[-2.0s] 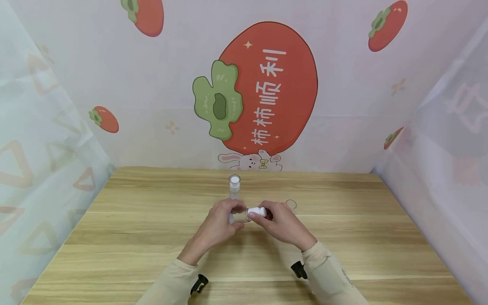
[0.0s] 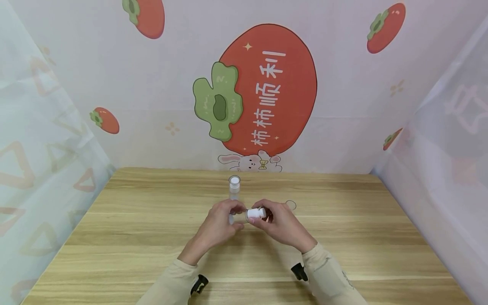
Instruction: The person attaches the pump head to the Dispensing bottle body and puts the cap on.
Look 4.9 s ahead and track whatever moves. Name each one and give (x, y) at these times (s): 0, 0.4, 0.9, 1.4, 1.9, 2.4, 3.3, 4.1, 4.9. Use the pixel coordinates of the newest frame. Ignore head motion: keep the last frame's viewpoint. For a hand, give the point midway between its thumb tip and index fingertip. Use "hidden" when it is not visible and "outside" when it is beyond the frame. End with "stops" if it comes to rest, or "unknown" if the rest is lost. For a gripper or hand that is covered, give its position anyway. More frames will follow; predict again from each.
clear plastic cap: (291, 206) (291, 206) (291, 206) (291, 206) (291, 206) (288, 208) (288, 208) (280, 204) (270, 206)
right hand: (247, 218) (249, 220) (250, 220) (260, 214) (276, 208) (279, 208) (283, 205) (279, 204) (271, 207)

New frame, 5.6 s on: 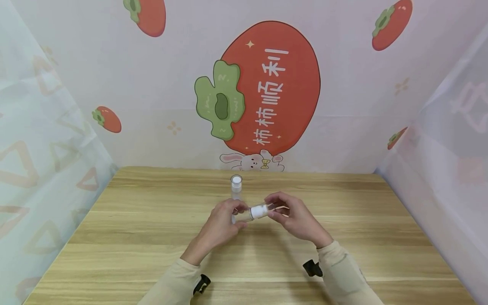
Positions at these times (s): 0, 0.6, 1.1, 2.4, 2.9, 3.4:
clear dispensing bottle body: (242, 217) (243, 218) (244, 217) (218, 202) (212, 202) (214, 199)
white pump head: (259, 211) (261, 212) (261, 212) (226, 191) (213, 186) (213, 184)
clear plastic cap: (265, 209) (263, 211) (262, 211) (227, 189) (213, 184) (213, 183)
left hand: (244, 219) (246, 219) (248, 219) (219, 202) (209, 196) (210, 194)
right hand: (263, 209) (259, 210) (259, 210) (274, 209) (277, 212) (277, 215)

